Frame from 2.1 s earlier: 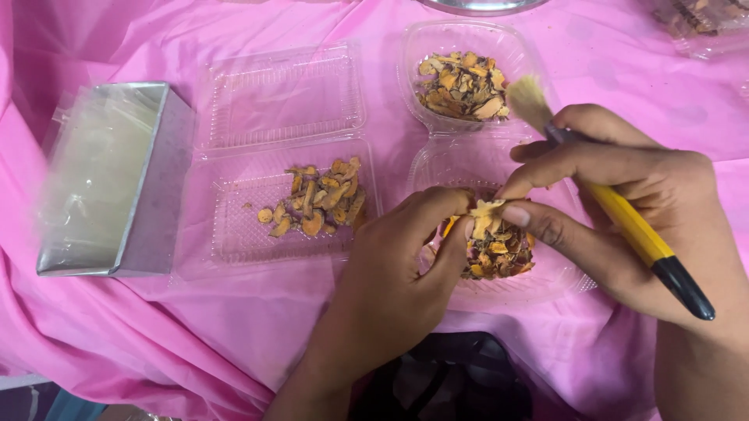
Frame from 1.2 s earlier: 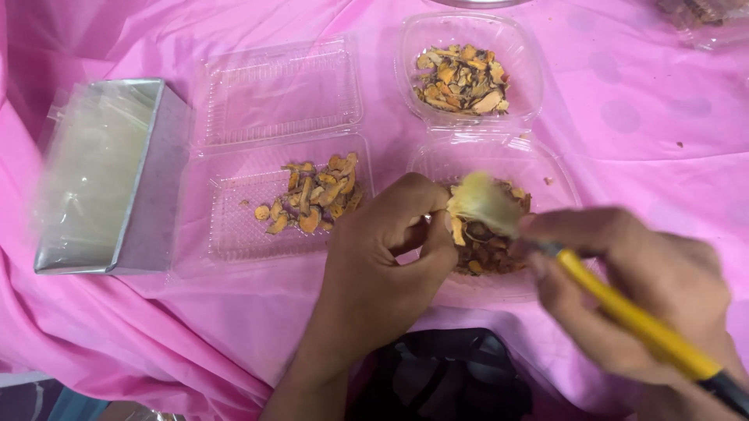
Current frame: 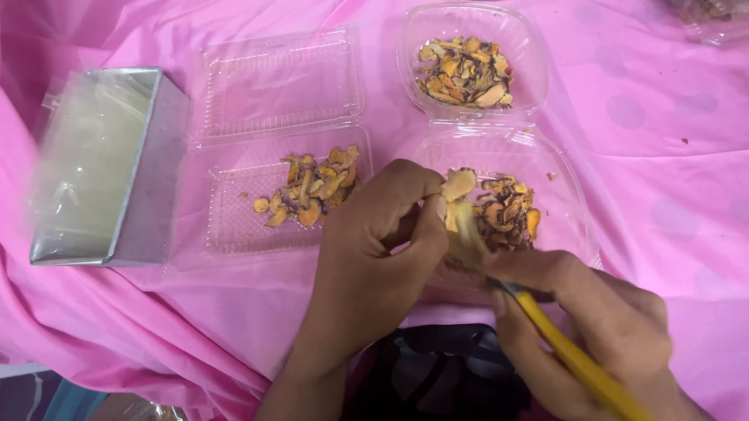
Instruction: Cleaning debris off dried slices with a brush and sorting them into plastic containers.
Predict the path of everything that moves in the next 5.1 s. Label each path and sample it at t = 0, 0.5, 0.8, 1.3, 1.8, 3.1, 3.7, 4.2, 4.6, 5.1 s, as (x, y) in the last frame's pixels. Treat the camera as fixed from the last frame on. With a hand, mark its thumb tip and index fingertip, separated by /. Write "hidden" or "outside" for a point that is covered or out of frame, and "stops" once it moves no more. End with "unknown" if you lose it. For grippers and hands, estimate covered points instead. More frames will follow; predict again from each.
yellow-handled brush: (541, 322) (565, 323) (579, 313) (641, 298) (628, 286) (552, 247) (592, 262) (683, 282) (632, 338) (552, 345)
large irregular dried slice: (458, 192) (463, 180) (459, 181) (465, 197) (463, 201) (462, 210) (479, 209) (464, 196) (470, 181) (450, 176)
left hand: (442, 208)/(444, 226) (441, 204)/(448, 212) (445, 214)/(451, 215) (444, 213)/(449, 220) (451, 217)/(452, 220) (451, 221)/(451, 240) (454, 236)/(455, 242) (437, 238)/(432, 249) (446, 222)/(447, 228) (433, 206)/(436, 222)
right hand: (513, 290)/(513, 267) (514, 290)/(519, 257) (529, 283)/(529, 243) (545, 258)/(537, 233) (567, 246)/(557, 213) (487, 232)/(486, 194) (498, 227)/(492, 206) (566, 277)/(555, 220) (528, 312)/(505, 242) (501, 314)/(501, 267)

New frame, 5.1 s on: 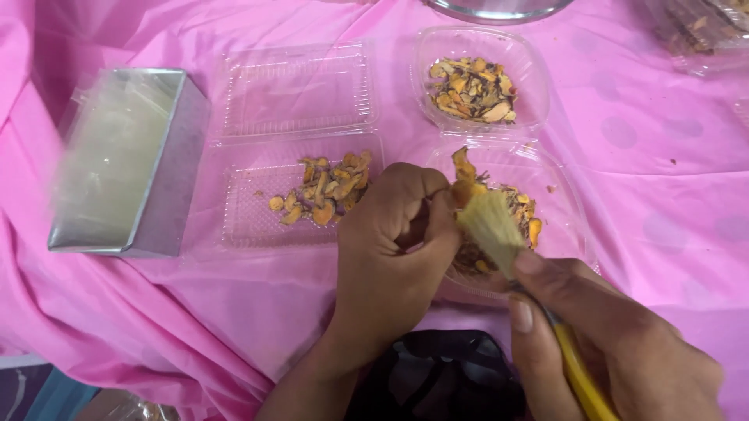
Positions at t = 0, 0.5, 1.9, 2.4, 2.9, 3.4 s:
yellow-handled brush: (556, 327) (591, 296) (578, 316) (567, 269) (559, 234) (552, 207)
large irregular dried slice: (465, 175) (466, 172) (475, 182) (301, 149) (272, 174) (272, 174)
left hand: (447, 203)/(450, 216) (450, 205)/(449, 222) (460, 230)/(464, 227) (299, 157)/(279, 139) (486, 217)/(479, 231) (462, 233)/(479, 212)
right hand: (510, 301)/(510, 257) (539, 259)/(530, 218) (518, 290)/(521, 246) unknown

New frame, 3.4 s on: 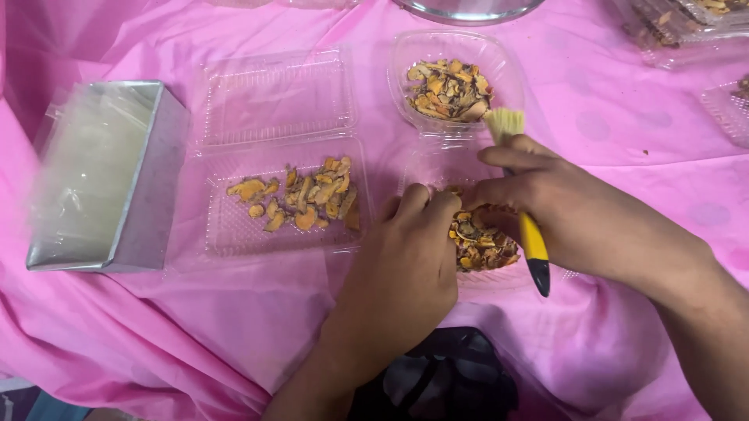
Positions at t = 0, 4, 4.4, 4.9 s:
yellow-handled brush: (525, 208) (512, 388) (578, 299) (542, 298)
small round orange dried slice: hidden (453, 206) (465, 203) (452, 184)
left hand: (439, 238)/(455, 216) (439, 214)/(439, 233) (455, 212)/(461, 231) (446, 200)/(458, 206)
right hand: (473, 227)/(460, 219) outside/(719, 359) (517, 262)/(511, 247) (499, 267)/(512, 242)

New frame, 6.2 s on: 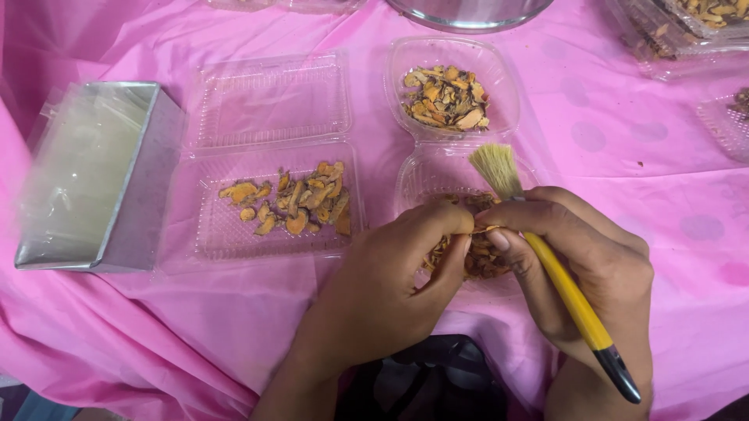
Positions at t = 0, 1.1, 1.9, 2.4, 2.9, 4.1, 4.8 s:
yellow-handled brush: (555, 271) (596, 310) (586, 320) (525, 250) (495, 234) (567, 306) (562, 324)
small round orange dried slice: (480, 229) (454, 193) (461, 201) hidden hidden hidden hidden
left hand: (465, 241)/(469, 252) (438, 214)/(440, 226) (446, 218)/(454, 224) (305, 200)/(312, 194) (399, 211)/(403, 205) (434, 244)/(427, 245) (425, 217)/(419, 234)
right hand: (500, 232)/(486, 225) (557, 263)/(583, 232) (547, 273)/(547, 244) (500, 242)/(453, 222) (451, 239)/(428, 229) (522, 267)/(517, 251) (516, 310)/(510, 261)

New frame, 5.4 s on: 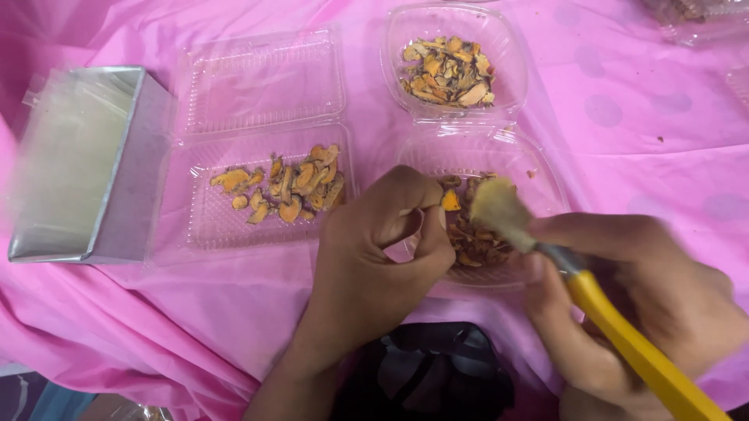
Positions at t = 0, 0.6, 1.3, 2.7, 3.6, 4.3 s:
yellow-handled brush: (591, 298) (564, 288) (556, 310) (594, 298) (629, 236) (549, 220)
small curved orange dried slice: (449, 201) (479, 224) (479, 226) (448, 216) hidden hidden
left hand: (436, 236)/(423, 245) (457, 253)/(451, 268) (463, 252)/(466, 266) (436, 227)/(414, 255) (380, 222)/(374, 234) (388, 212)/(380, 208)
right hand: (534, 248)/(542, 236) (499, 239)/(497, 225) (488, 260)/(484, 249) (518, 245)/(543, 218) (580, 186)/(531, 187) (515, 219)/(520, 223)

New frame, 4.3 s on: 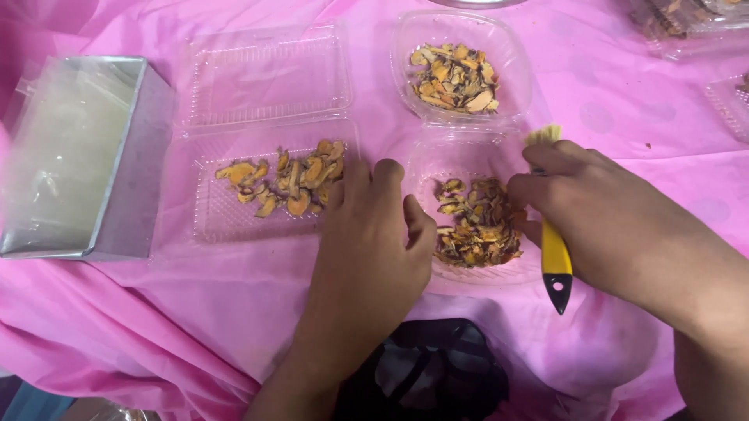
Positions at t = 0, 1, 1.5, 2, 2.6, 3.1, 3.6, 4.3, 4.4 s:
yellow-handled brush: (552, 222) (577, 251) (580, 298) (590, 313) (569, 319) (567, 315) (567, 288) (649, 296) (629, 323)
small orange dried slice: hidden (475, 217) (457, 201) (459, 203) (446, 193) (449, 201) (487, 229) (477, 220) (481, 219)
left hand: (403, 210)/(396, 206) (469, 232)/(470, 242) (444, 228)/(444, 234) (453, 217)/(455, 224) (440, 204)/(446, 211) (442, 213)/(449, 219) (478, 235)/(490, 246) (464, 241)/(462, 248) (468, 241)/(472, 242)
right hand: (520, 220)/(524, 225) (479, 224)/(478, 215) (514, 248)/(515, 226) (535, 295)/(532, 247) (519, 304)/(519, 254) (522, 278)/(515, 269) (502, 265)/(495, 239) (591, 264)/(636, 189) (577, 305)/(624, 289)

